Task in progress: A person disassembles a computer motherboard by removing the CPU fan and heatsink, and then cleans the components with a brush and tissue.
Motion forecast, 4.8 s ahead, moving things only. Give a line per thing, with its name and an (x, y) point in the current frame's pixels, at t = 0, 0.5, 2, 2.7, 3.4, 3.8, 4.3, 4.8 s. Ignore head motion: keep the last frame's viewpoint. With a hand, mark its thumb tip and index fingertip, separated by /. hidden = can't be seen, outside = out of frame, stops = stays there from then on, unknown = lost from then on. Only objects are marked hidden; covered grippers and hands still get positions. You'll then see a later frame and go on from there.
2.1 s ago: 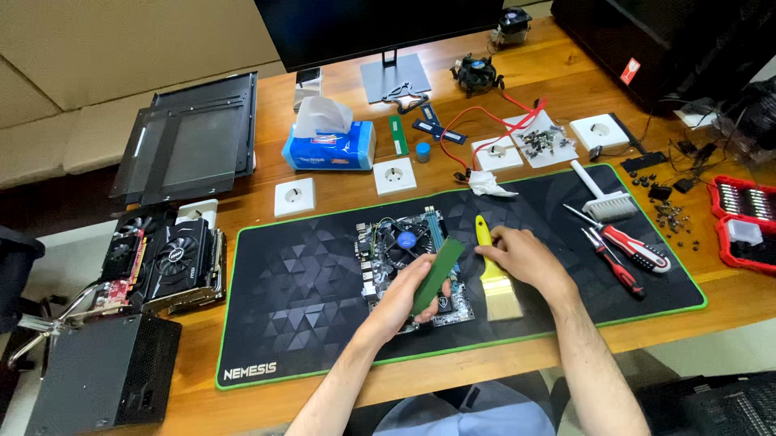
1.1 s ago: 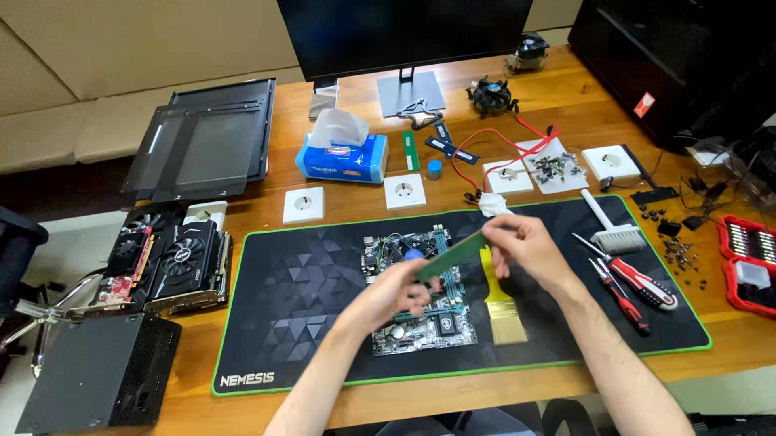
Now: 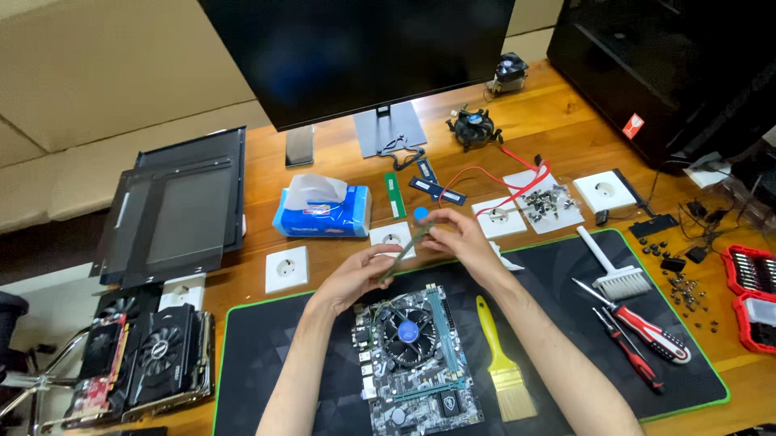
green RAM stick: (406, 251) (394, 240) (375, 200) stops
left hand: (393, 261)/(399, 251) (391, 250)/(388, 247) (384, 233)/(382, 218) (378, 236)/(372, 217) (378, 239)/(384, 222) (365, 267)/(380, 261) (281, 321)/(287, 369) (368, 370)/(364, 380)
right hand: (430, 230)/(425, 217) (399, 265)/(395, 267) (382, 225)/(385, 225) (383, 229)/(383, 225) (384, 221)/(384, 218) (377, 257)/(376, 266) (413, 293)/(429, 306) (437, 360)/(456, 361)

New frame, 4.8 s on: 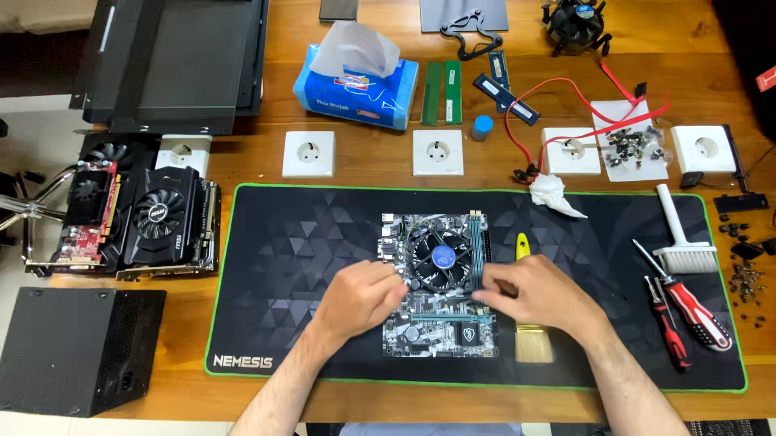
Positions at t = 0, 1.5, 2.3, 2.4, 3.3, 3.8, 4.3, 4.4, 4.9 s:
left hand: (404, 290)/(393, 296) (424, 288)/(417, 282) (430, 282)/(423, 274) (437, 280)/(435, 272) (454, 265)/(460, 250) (402, 220)/(405, 220) (407, 246)/(410, 241) (405, 239)/(408, 236) (407, 235)/(411, 232)
right hand: (478, 294)/(499, 299) (472, 293)/(477, 283) (499, 244)/(494, 234) (491, 237)/(488, 229) (475, 230)/(464, 225) (480, 226)/(465, 216) (449, 261)/(445, 250) (445, 263)/(440, 254) (440, 270)/(436, 259)

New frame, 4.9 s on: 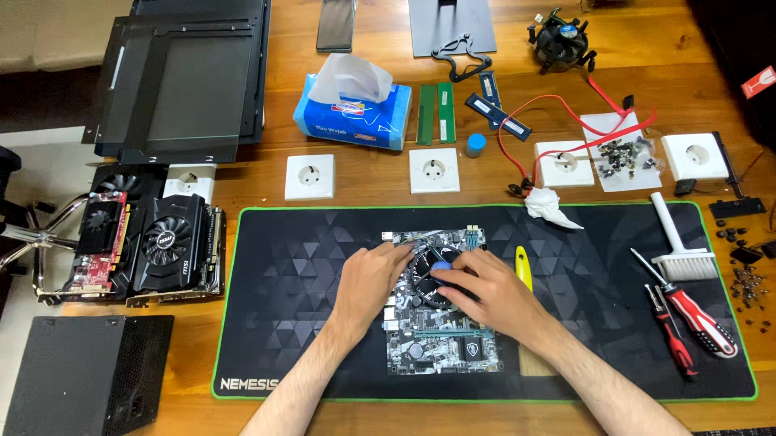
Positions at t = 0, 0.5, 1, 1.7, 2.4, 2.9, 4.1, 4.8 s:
left hand: (406, 256)/(411, 253) (408, 262)/(406, 259) (407, 256)/(405, 256) (408, 268)/(413, 261) (413, 310)/(410, 299) (432, 316)/(403, 318) (391, 241)/(398, 233) (395, 238)/(398, 233)
right hand: (440, 290)/(435, 279) (442, 289)/(436, 279) (444, 287)/(437, 280) (446, 288)/(439, 280) (438, 312)/(453, 303) (438, 311)/(453, 305) (412, 235)/(404, 233) (405, 239)/(399, 236)

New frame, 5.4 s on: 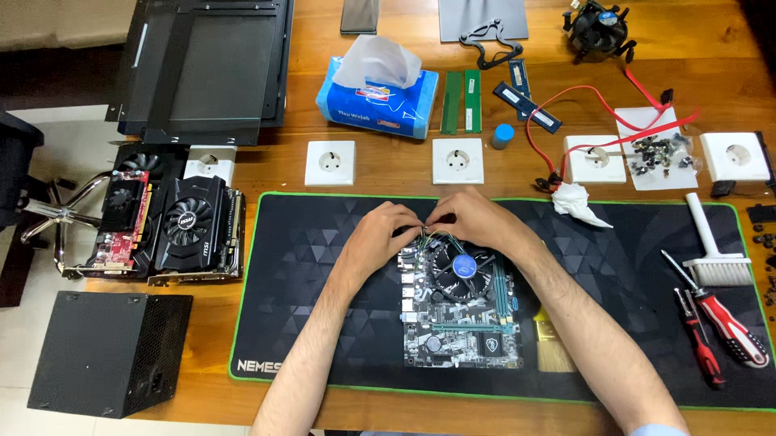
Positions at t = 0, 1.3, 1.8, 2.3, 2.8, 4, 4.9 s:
left hand: (420, 231)/(423, 226) (415, 235)/(418, 221) (416, 237)/(418, 220) (414, 235)/(417, 219) (416, 234)/(420, 224) (393, 222)/(415, 222) (401, 222)/(431, 214)
right hand: (431, 230)/(423, 227) (425, 230)/(413, 231) (425, 233)/(417, 231) (427, 232)/(421, 231) (421, 224)/(413, 224) (471, 298)/(477, 233) (463, 313)/(468, 243)

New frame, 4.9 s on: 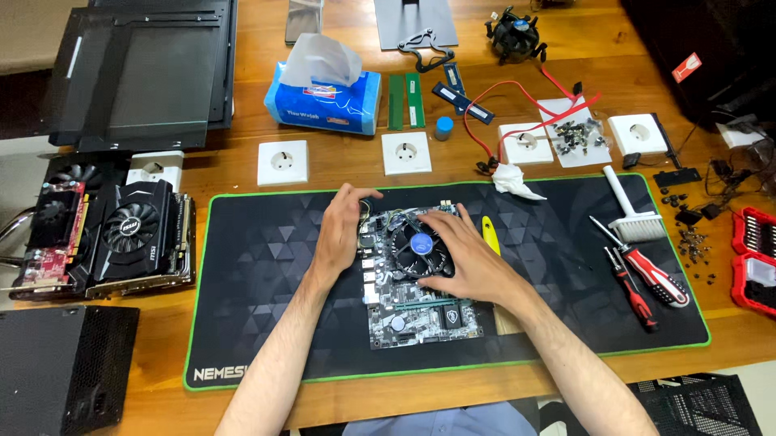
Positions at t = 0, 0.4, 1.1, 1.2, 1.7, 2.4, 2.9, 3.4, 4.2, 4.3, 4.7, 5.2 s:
left hand: (352, 201)/(381, 196) (352, 201)/(381, 198) (361, 207)/(387, 205) (362, 207)/(388, 204) (365, 207)/(386, 207) (368, 211)/(386, 211) (342, 207)/(367, 190) (402, 284)/(382, 277) (399, 277)/(391, 268) (399, 277)/(392, 267) (388, 248)/(377, 263) (383, 235)/(388, 219)
right hand: (420, 287)/(417, 218) (418, 286)/(416, 219) (417, 287)/(411, 223) (416, 288)/(411, 223) (414, 288)/(409, 217) (413, 286)/(409, 217) (450, 268)/(451, 258) (451, 280)/(449, 270) (456, 274)/(454, 264) (455, 276)/(454, 266) (466, 244)/(455, 234) (448, 226)/(440, 218)

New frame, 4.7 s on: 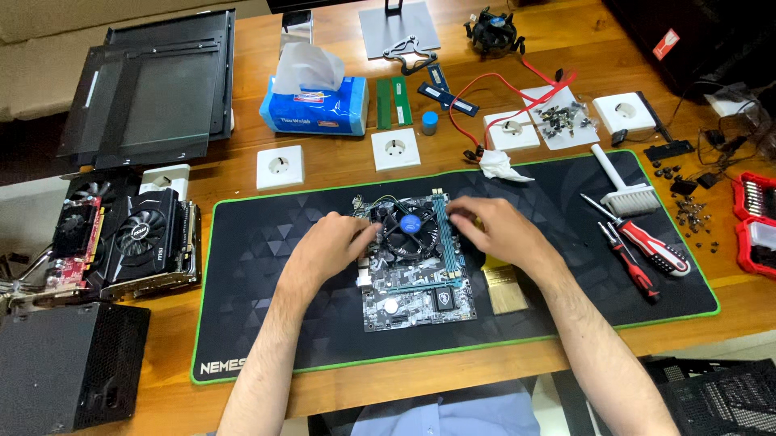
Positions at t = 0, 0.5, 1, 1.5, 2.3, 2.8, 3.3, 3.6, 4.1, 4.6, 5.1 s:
yellow-handled paintbrush: (498, 269) (498, 269) (498, 269) (498, 269) (498, 269) (498, 269) (498, 269) (498, 269) (498, 269) (512, 268) (532, 221)
CPU fan and heatsink with blue label: (410, 226) (410, 227) (407, 228) (407, 226) (414, 228) (412, 228) (412, 226) (409, 224) (431, 234) stops
left hand: (380, 230)/(371, 247) (377, 221)/(381, 207) (375, 221)/(381, 211) (374, 217)/(385, 209) (379, 220)/(394, 202) (410, 264)/(393, 198) (415, 265)/(393, 197) (417, 264)/(392, 195) (445, 271)/(417, 200) (442, 273)/(418, 206) (441, 276)/(417, 208)
right hand: (455, 221)/(445, 213) (438, 206)/(430, 201) (438, 207)/(431, 200) (438, 209)/(432, 202) (427, 270)/(422, 206) (429, 256)/(423, 201) (431, 249)/(429, 192) (453, 229)/(446, 181) (527, 172)/(522, 170) (485, 245)/(500, 244) (542, 186)/(534, 179)

